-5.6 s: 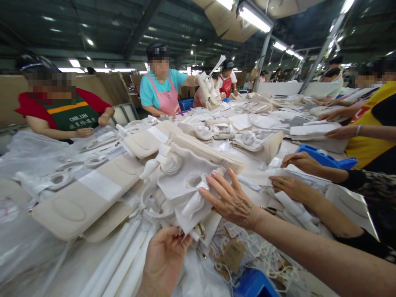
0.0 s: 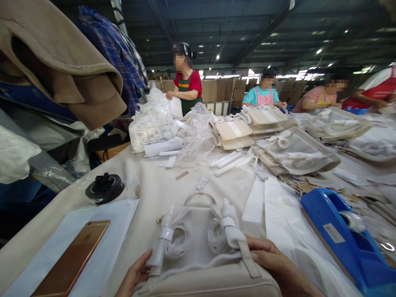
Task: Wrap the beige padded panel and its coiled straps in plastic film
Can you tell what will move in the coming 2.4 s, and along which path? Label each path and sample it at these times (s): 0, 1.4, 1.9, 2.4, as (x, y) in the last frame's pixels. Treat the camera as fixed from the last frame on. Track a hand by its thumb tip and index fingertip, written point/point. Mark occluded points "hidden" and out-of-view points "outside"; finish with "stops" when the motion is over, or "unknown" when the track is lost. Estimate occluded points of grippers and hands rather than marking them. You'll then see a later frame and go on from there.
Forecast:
right hand: (250, 257)/(237, 252) (262, 272)/(248, 257) unknown

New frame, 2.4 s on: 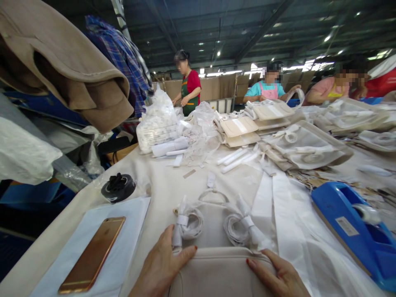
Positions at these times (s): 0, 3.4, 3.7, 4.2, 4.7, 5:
beige padded panel with coiled straps: (217, 256) hidden (213, 227) stops

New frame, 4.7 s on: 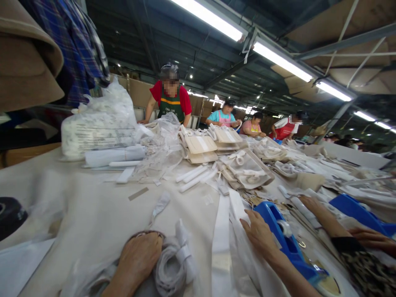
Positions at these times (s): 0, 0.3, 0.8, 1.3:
beige padded panel with coiled straps: (158, 276) (159, 276) (168, 255) (166, 264)
translucent plastic film strip: (244, 223) (241, 218) (238, 209) hidden
right hand: (243, 221)/(243, 215) (242, 218)/(240, 220) (235, 219)/(233, 225) unknown

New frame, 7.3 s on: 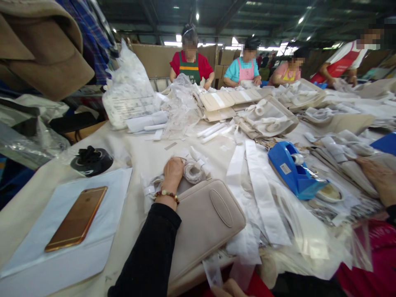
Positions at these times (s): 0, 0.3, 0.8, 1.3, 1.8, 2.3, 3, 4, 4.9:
beige padded panel with coiled straps: (195, 219) (198, 220) (190, 204) (187, 201) (186, 194) (184, 193) (177, 192) (177, 192) (190, 197)
translucent plastic film strip: hidden hidden hidden hidden (181, 156) (181, 159) (180, 160) (164, 158) (168, 157)
left hand: (185, 162)/(181, 166) (186, 164)/(182, 166) (185, 167)/(183, 168) (180, 167)/(184, 168) (180, 165)/(187, 163) (178, 168)/(179, 159) (180, 166)/(177, 157) (158, 160)/(156, 158) (185, 182)/(188, 178)

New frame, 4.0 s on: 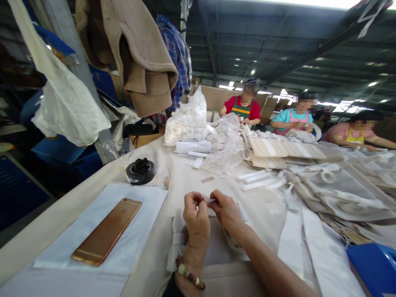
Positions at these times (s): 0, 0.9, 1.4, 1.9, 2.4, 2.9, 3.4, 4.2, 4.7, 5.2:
beige padded panel with coiled straps: (217, 268) (228, 278) (227, 293) outside outside outside outside outside outside outside
translucent plastic film strip: (207, 200) (211, 202) (211, 245) (220, 238) (217, 256) outside outside outside outside (220, 247)
left hand: (201, 202)/(200, 198) (220, 241)/(223, 233) unknown
right hand: (209, 203)/(213, 205) (210, 195)/(216, 197) (231, 262)/(223, 276) (238, 296)/outside outside outside outside outside/(270, 286) outside unknown

